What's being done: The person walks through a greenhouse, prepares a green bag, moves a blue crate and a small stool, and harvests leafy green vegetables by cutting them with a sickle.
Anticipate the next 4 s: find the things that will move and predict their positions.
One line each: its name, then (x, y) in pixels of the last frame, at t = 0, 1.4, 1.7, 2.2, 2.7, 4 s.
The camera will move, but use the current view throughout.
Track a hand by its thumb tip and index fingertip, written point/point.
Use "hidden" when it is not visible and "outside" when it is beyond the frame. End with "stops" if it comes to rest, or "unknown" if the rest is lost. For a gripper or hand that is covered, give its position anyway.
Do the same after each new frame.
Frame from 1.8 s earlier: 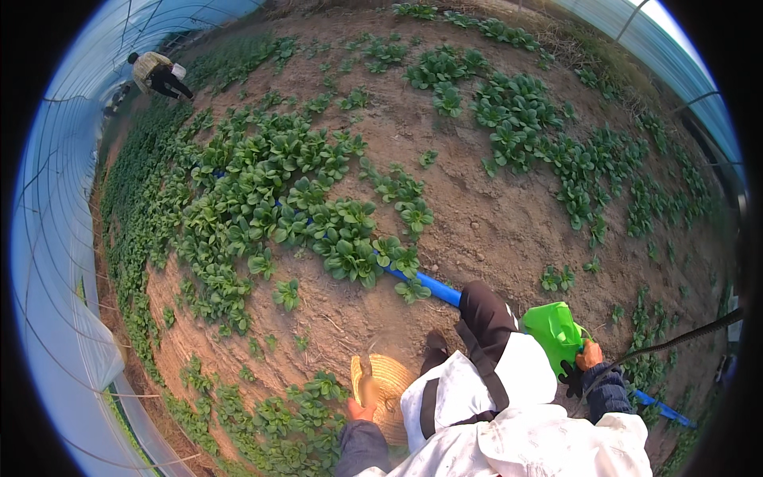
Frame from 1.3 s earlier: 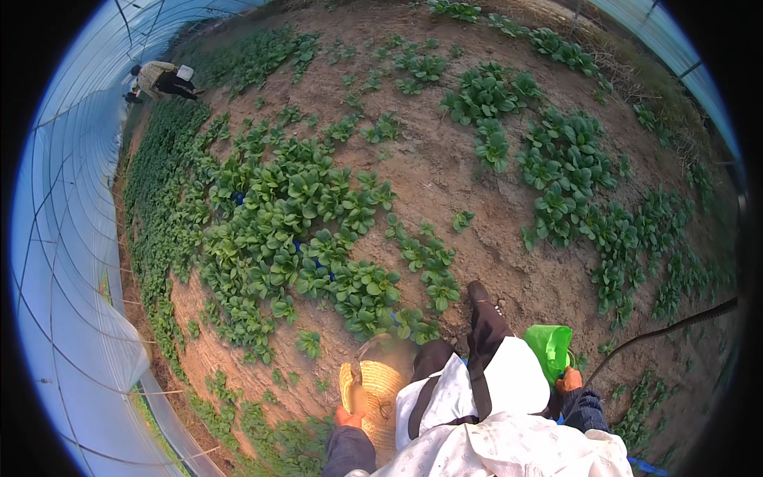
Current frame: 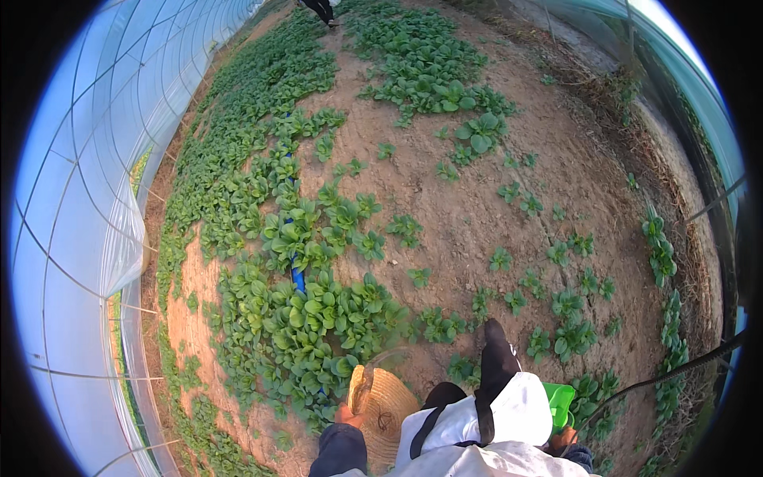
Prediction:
green bag: (558, 405) (434, 90) (406, 61) (375, 36) (364, 24) (350, 8)
straw hat: (384, 415) (316, 136) (308, 131) (300, 75) (296, 53) (304, 26)
sickle with wooden handle: (365, 379) (305, 130) (305, 127) (296, 74) (292, 53) (303, 26)
black gloves: hidden hidden (414, 62) (381, 34) (367, 23) hidden
left hand: (364, 413)/(349, 404) (304, 139)/(295, 142) (303, 129)/(290, 138) (292, 75)/(284, 79) (291, 52)/(285, 56) (301, 25)/(297, 29)
right hand: (555, 436)/(561, 433) (447, 86)/(453, 87) (416, 56)/(420, 55) (383, 31)/(387, 29) (369, 21)/(372, 20) (352, 4)/(356, 4)

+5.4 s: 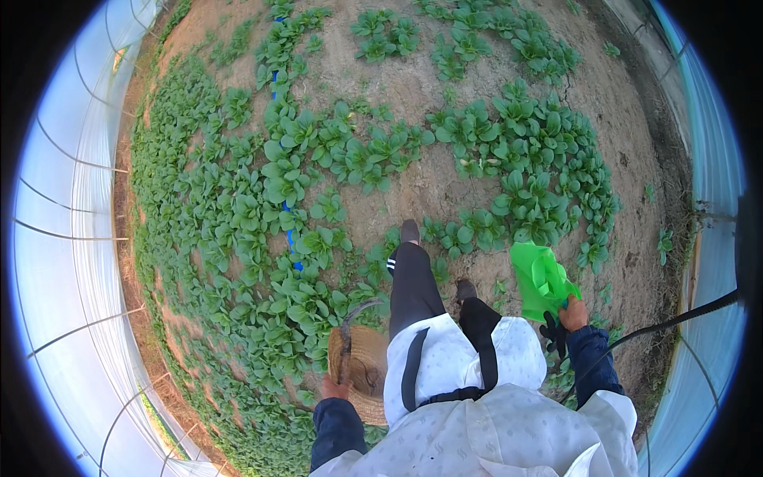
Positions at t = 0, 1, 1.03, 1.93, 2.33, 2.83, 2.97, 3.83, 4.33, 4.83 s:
green bag: (542, 283) (473, 98) (467, 90) outside outside outside outside outside outside outside
straw hat: (360, 373) (305, 123) (302, 120) outside outside outside outside outside outside outside
sickle with wooden handle: (345, 334) (291, 110) (289, 108) outside outside outside outside outside outside outside
black gloves: (553, 333) hidden hidden outside outside outside outside hidden hidden outside
left hand: (350, 381)/(333, 375) (280, 142)/(265, 146) (279, 138)/(265, 143) outside outside outside outside outside outside outside
right hand: (561, 308)/(567, 301) (492, 104)/(498, 101) (485, 96)/(491, 92) outside outside outside outside outside outside outside

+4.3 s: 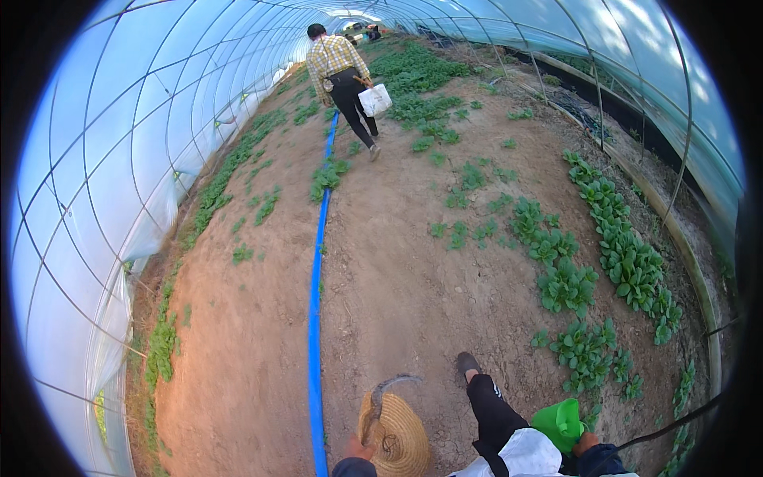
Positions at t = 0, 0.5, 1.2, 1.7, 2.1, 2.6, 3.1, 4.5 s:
green bag: (558, 425) (510, 307) (459, 207) (419, 158) (403, 129) (395, 120) (385, 105) (334, 98)
straw hat: (395, 438) (366, 369) (347, 220) (334, 200) (334, 158) (329, 138) (333, 128) (293, 124)
sickle with wooden handle: (376, 402) (360, 359) (336, 204) (329, 197) (330, 155) (323, 136) (329, 129) (288, 126)
black gloves: hidden (528, 340) (461, 215) (426, 164) (408, 132) (397, 114) (389, 102) (336, 94)
left hand: (374, 450)/(356, 443) (358, 361)/(340, 363) (331, 223)/(322, 223) (326, 203)/(317, 206) (326, 159)/(319, 163) (322, 138)/(316, 140) (329, 126)/(323, 131) (288, 125)/(283, 127)
right hand: (573, 448)/(581, 445) (528, 320)/(535, 318) (474, 208)/(480, 208) (428, 157)/(434, 157) (410, 126)/(415, 126) (400, 116)/(405, 117) (390, 99)/(394, 99) (337, 93)/(339, 92)

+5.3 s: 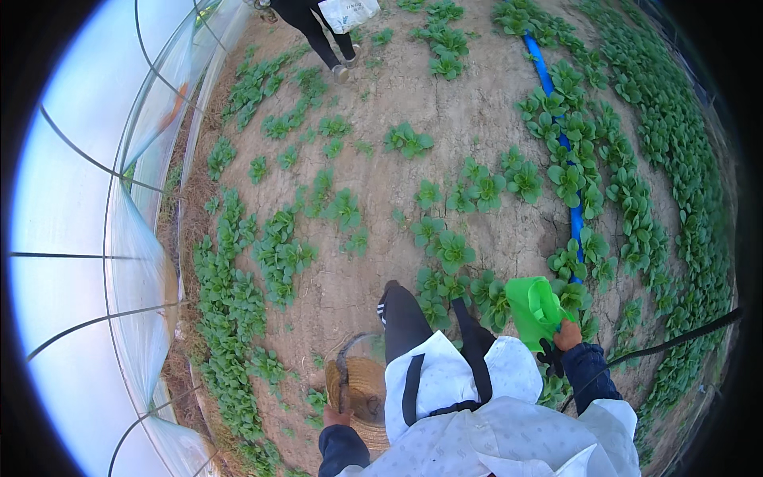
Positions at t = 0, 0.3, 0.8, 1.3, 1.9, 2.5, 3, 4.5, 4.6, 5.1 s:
green bag: (536, 311) (518, 242) (497, 163) (451, 65) (424, 7) outside outside outside outside outside
straw hat: (360, 399) (336, 319) (312, 147) (301, 87) (320, 18) outside outside outside outside outside
sickle with wooden handle: (342, 367) (329, 289) (310, 122) (301, 77) (323, 11) outside outside outside outside outside
black gloves: (551, 357) (536, 292) (504, 204) (452, 83) (421, 10) outside outside outside outside outside
left hand: (351, 411)/(332, 407) (328, 326)/(308, 322) (295, 151)/(286, 148) (292, 88)/(283, 90) (310, 17)/(305, 20) outside outside outside outside outside
right hand: (556, 334)/(562, 328) (540, 268)/(550, 259) (514, 180)/(524, 182) (459, 71)/(467, 74) (429, 4)/(438, 5) outside outside outside outside outside

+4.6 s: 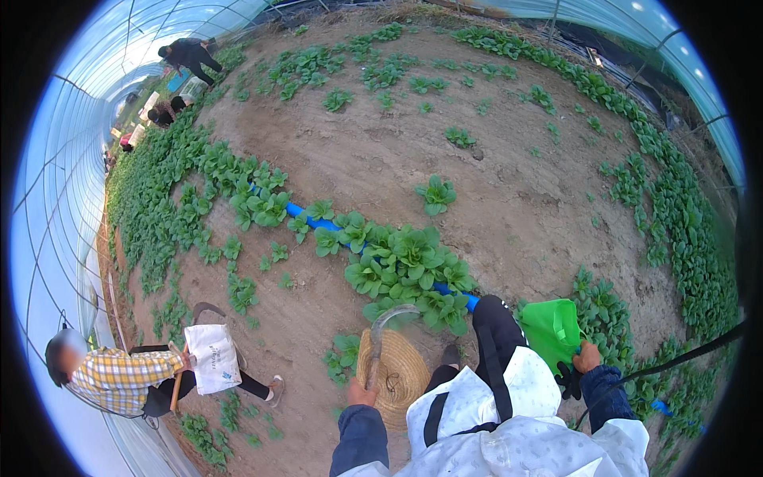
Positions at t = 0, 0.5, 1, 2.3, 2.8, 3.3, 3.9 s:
green bag: (551, 333) (534, 245) (488, 148) (390, 41) (370, 20) (343, 15) (309, 15)
straw hat: (393, 379) (380, 328) (346, 235) (306, 65) (299, 44) (287, 38) (266, 37)
sickle with wooden handle: (374, 339) (353, 301) (333, 217) (300, 65) (290, 45) (276, 42) (259, 41)
black gloves: (569, 380) (567, 287) (517, 167) (399, 39) (380, 15) (352, 8) (316, 8)
left hand: (377, 389)/(362, 379) (367, 341)/(350, 342) (337, 240)/(327, 243) (299, 66)/(294, 71) (292, 46)/(285, 50) (282, 38)/(275, 43) (263, 37)/(258, 41)
right hand: (575, 356)/(581, 349) (561, 264)/(565, 261) (513, 150)/(517, 149) (400, 33)/(406, 34) (377, 13)/(382, 14) (348, 9)/(351, 9) (314, 8)/(317, 7)

